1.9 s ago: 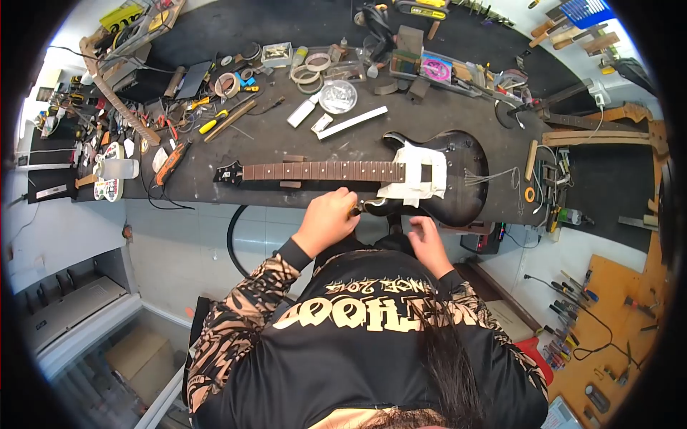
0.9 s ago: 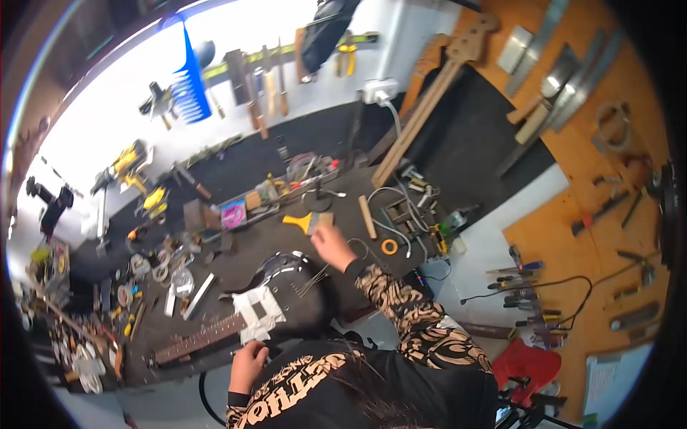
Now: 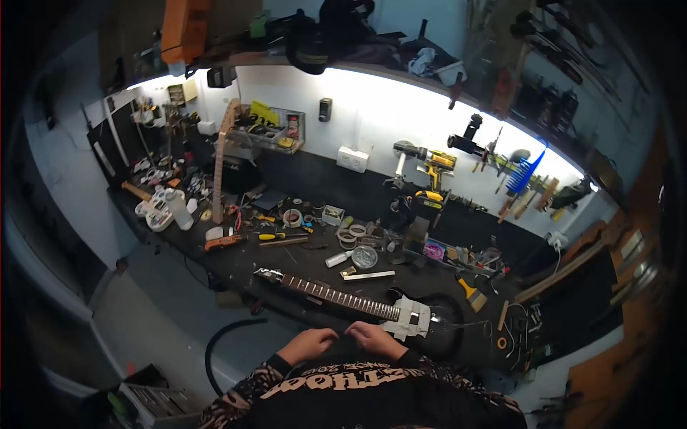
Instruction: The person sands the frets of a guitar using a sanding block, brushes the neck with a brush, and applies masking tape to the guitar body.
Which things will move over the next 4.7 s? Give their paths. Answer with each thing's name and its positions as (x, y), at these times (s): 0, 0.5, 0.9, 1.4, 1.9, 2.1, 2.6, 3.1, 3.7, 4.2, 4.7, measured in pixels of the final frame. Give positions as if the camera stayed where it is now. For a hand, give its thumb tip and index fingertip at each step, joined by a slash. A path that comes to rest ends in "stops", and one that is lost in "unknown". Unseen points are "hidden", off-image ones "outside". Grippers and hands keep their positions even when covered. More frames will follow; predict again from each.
left hand: (332, 342)/(337, 337) (315, 350)/(318, 345) (370, 359)/(376, 354) (377, 356)/(374, 354) (252, 356)/(250, 353) (105, 344)/(98, 341) (67, 336)/(63, 332) (84, 304)/(81, 289) (159, 260)/(162, 236) (217, 256)/(220, 253) (243, 264)/(247, 264)
right hand: (356, 336)/(347, 332) (341, 343)/(335, 337) (386, 356)/(383, 352) (383, 349)/(384, 352) (286, 342)/(286, 341) (240, 305)/(237, 297) (128, 306)/(123, 295) (160, 261)/(153, 256) (242, 204)/(232, 206) (288, 214)/(285, 211) (294, 210)/(295, 208)

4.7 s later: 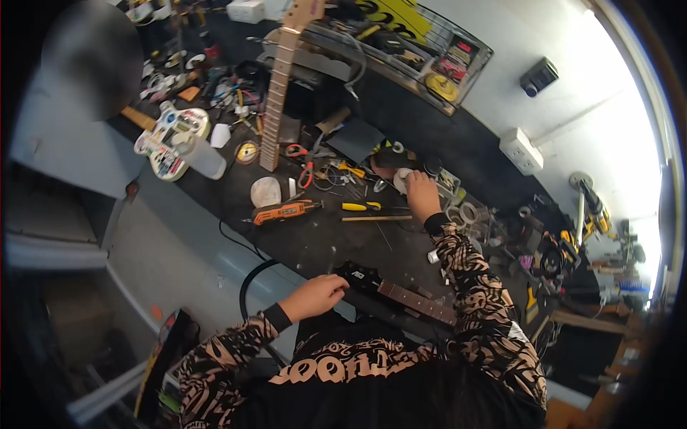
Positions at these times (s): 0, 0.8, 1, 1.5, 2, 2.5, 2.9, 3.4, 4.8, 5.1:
roll of masking tape: (405, 180) (437, 341) (435, 370) (419, 368) (413, 342) (407, 315) (398, 235) (386, 241) stops
strip of masking tape: hidden hidden hidden (460, 386) (463, 390) (468, 395) (468, 377) (458, 366) (459, 350) (459, 351)
left hand: (343, 295)/(346, 288) (442, 361)/(440, 356) (447, 387)/(445, 383) (449, 384)/(446, 380) (450, 389)/(447, 386) (448, 334)/(444, 333) (435, 274)/(456, 262) (444, 372)/(441, 370) (453, 353)/(457, 345) (453, 352)/(457, 345)
right hand: (410, 185)/(411, 181) (456, 358)/(461, 348) (458, 379)/(456, 379) (474, 388)/(471, 388) (454, 393)/(459, 386) (472, 392)/(474, 392) (471, 379)/(484, 367) (460, 371)/(472, 364) (465, 353)/(465, 351) (465, 353)/(466, 352)

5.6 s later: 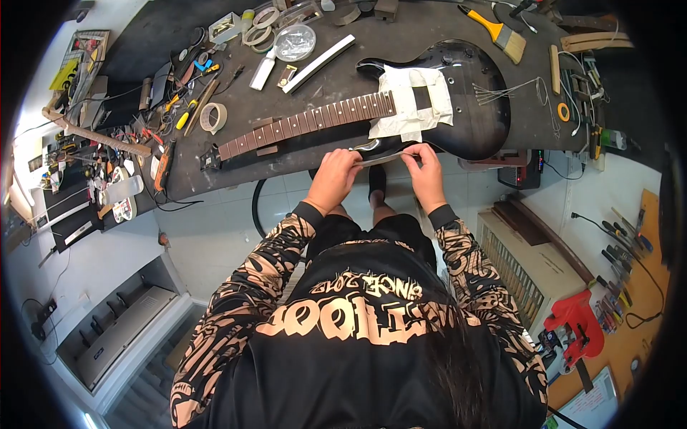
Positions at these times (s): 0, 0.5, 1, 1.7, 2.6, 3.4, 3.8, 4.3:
left hand: (360, 168)/(358, 159) (359, 170)/(356, 158) (358, 159)/(352, 149) stops

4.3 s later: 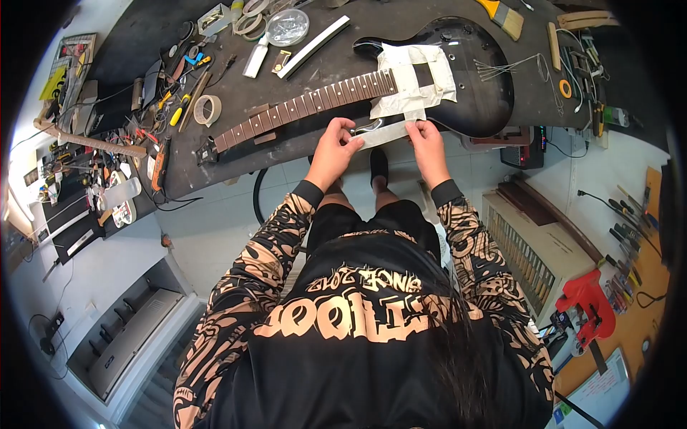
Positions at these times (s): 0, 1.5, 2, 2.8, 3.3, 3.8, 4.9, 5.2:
strip of masking tape: (382, 135) (390, 132) (386, 130) (361, 139) hidden hidden (383, 131) (383, 131)
left hand: (362, 142)/(352, 128) (389, 130)/(367, 111) (390, 138)/(374, 109) (349, 146)/(345, 115) (334, 173)/(330, 147) (333, 181)/(329, 163) (365, 133)/(364, 125) (365, 134)/(364, 125)
right hand: (405, 125)/(408, 128) (404, 122)/(407, 134) (396, 127)/(395, 142) (366, 146)/(367, 129) (353, 138)/(355, 131) (343, 131)/(357, 130) (389, 134)/(393, 146) (388, 134)/(391, 143)

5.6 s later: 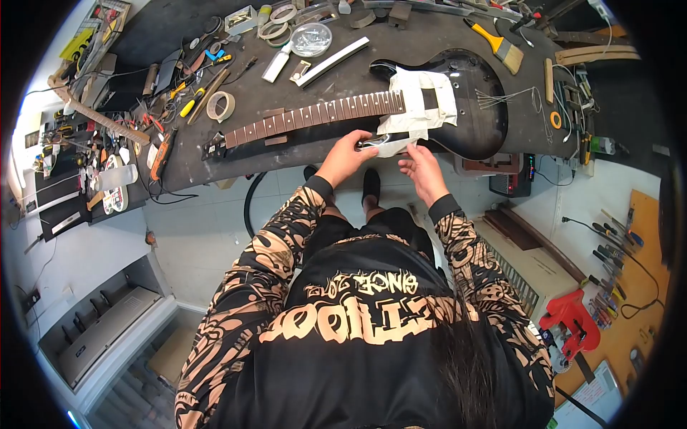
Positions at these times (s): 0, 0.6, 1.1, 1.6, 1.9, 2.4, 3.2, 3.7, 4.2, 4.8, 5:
strip of masking tape: (390, 147) (367, 179) (339, 173) (340, 158) (377, 177) (385, 167) (391, 149) (393, 148) (398, 147) stops
left hand: (377, 152)/(370, 136) (359, 190)/(357, 183) (343, 171)/(348, 171) (342, 155)/(348, 160) (378, 181)/(377, 185) (369, 175)/(369, 174) (373, 155)/(366, 139) (381, 148)/(370, 127) (393, 148)/(379, 137) (382, 149)/(374, 134) (389, 147)/(377, 132)
right hand: (410, 144)/(405, 148) (391, 174)/(397, 148) (394, 173)/(398, 139) (373, 197)/(366, 176) (386, 164)/(386, 165) (404, 153)/(404, 158) (406, 144)/(414, 144) (411, 147)/(415, 149) (406, 137)/(401, 139) (424, 140)/(419, 148) (418, 140)/(420, 153)

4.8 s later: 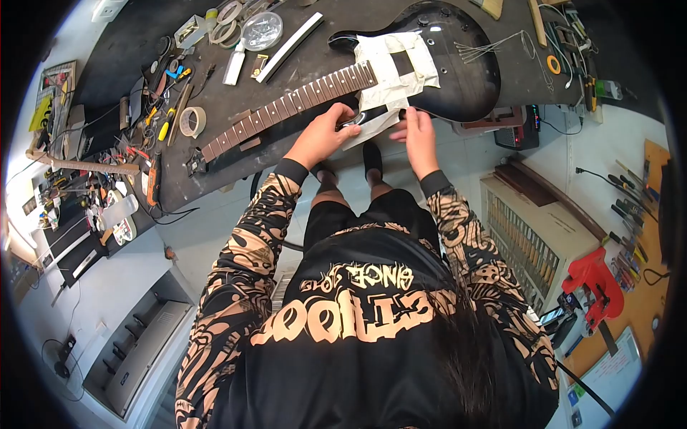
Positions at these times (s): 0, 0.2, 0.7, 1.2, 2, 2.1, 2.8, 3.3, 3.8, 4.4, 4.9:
strip of masking tape: (372, 128) (376, 126) (367, 129) (364, 130) (368, 127) (370, 125) (367, 127) (362, 129) (356, 131) stops
left hand: (359, 130)/(348, 115) (366, 126)/(350, 112) (356, 138)/(351, 117) (346, 143)/(344, 124) (366, 137)/(347, 124) (366, 141)/(347, 125) (343, 139)/(345, 125) (299, 191)/(295, 173) (276, 178)/(258, 166) (262, 139)/(252, 138) (259, 128)/(242, 125)
right hand: (405, 110)/(402, 119) (397, 112)/(402, 126) (393, 108)/(393, 124) (386, 111)/(386, 129) (378, 119)/(378, 144) (391, 108)/(389, 133) (363, 147)/(370, 141) (332, 136)/(339, 129) (328, 121)/(329, 118) (368, 189)/(366, 185) outside

